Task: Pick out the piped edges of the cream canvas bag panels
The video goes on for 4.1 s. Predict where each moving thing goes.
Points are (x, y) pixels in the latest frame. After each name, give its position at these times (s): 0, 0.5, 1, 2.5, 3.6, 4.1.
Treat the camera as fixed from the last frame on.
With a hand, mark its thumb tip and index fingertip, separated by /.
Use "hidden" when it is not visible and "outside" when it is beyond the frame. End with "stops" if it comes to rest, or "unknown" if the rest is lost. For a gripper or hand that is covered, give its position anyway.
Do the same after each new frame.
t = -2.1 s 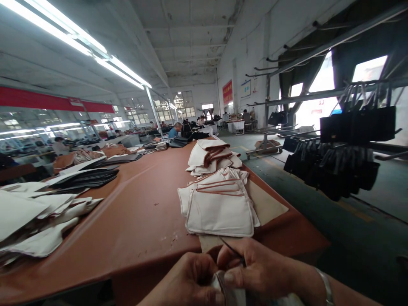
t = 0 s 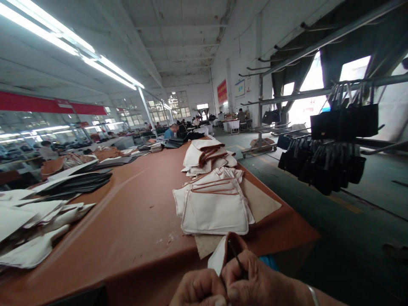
thin metal awl: (235, 255) hidden hidden (208, 232) (211, 245) (222, 246)
cream canvas bag panel: (226, 255) (198, 169) (188, 137) (200, 142) stops
cream canvas bag panel: (215, 212) (215, 212) (215, 212) (189, 269) (208, 279) (211, 290)

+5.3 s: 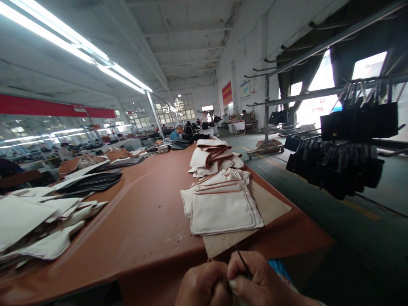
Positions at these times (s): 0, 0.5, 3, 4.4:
thin metal awl: (242, 260) (242, 247) (213, 244) (240, 258)
cream canvas bag panel: (235, 298) (232, 290) (236, 294) (228, 293)
right hand: (236, 287)/(240, 288) (231, 280)/(231, 280) outside/(217, 277) (233, 288)/(237, 283)

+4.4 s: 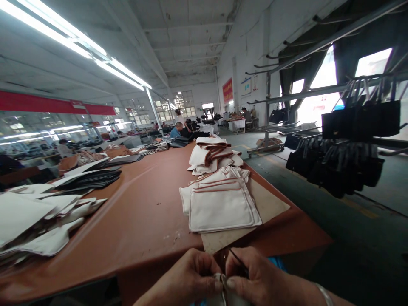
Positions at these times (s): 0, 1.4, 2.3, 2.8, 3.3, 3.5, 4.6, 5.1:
thin metal awl: (237, 258) hidden (241, 259) (230, 175) (226, 142) (231, 163) hidden (229, 223)
cream canvas bag panel: (224, 293) (226, 291) (227, 297) (205, 185) (195, 140) (219, 153) stops
cream canvas bag panel: (221, 210) (221, 210) (221, 210) (221, 210) (221, 210) (221, 210) hidden (190, 259)
left hand: (229, 291)/(219, 294) (234, 281)/(219, 303) (218, 268)/(215, 301) unknown
right hand: (229, 288)/(233, 283) (235, 296)/(235, 300) (229, 290)/(242, 296) (178, 284)/(185, 281) (215, 147)/(217, 147) (224, 165)/(225, 166) (236, 198)/(237, 196) (217, 245)/(208, 237)

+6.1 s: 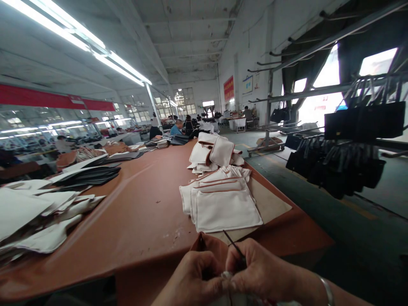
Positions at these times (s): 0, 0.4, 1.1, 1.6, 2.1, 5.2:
thin metal awl: (233, 244) (232, 245) (232, 250) (233, 254) (233, 254) (242, 251)
cream canvas bag panel: (218, 268) (223, 273) (225, 277) (227, 281) (227, 284) (220, 287)
left hand: (233, 287)/(219, 288) (229, 290)/(221, 297) (226, 289)/(222, 294) (214, 281)/(219, 290) unknown
right hand: (231, 298)/(233, 280) (235, 288)/(231, 279) (238, 285)/(234, 284) (236, 289)/(234, 286) (235, 294)/(233, 289) (238, 286)/(243, 291)

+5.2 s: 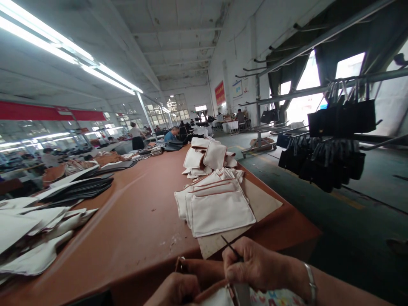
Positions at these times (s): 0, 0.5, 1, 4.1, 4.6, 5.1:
thin metal awl: (231, 247) (202, 249) (236, 216) (232, 253) (227, 181) (225, 153)
cream canvas bag panel: (214, 285) (221, 296) (221, 278) (185, 281) (190, 177) (191, 140)
right hand: (227, 280)/(233, 285) outside/(202, 277) (222, 234)/(232, 239) (223, 288)/(229, 290) (156, 275)/(161, 273) (214, 157)/(215, 157)

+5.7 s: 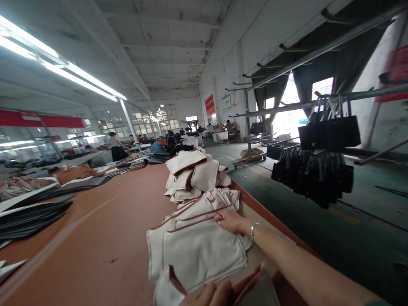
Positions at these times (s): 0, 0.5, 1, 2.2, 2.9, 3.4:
thin metal awl: (225, 215) outside outside outside outside outside
cream canvas bag panel: (214, 289) outside outside outside outside outside
right hand: (212, 223)/(212, 222) outside outside outside outside unknown

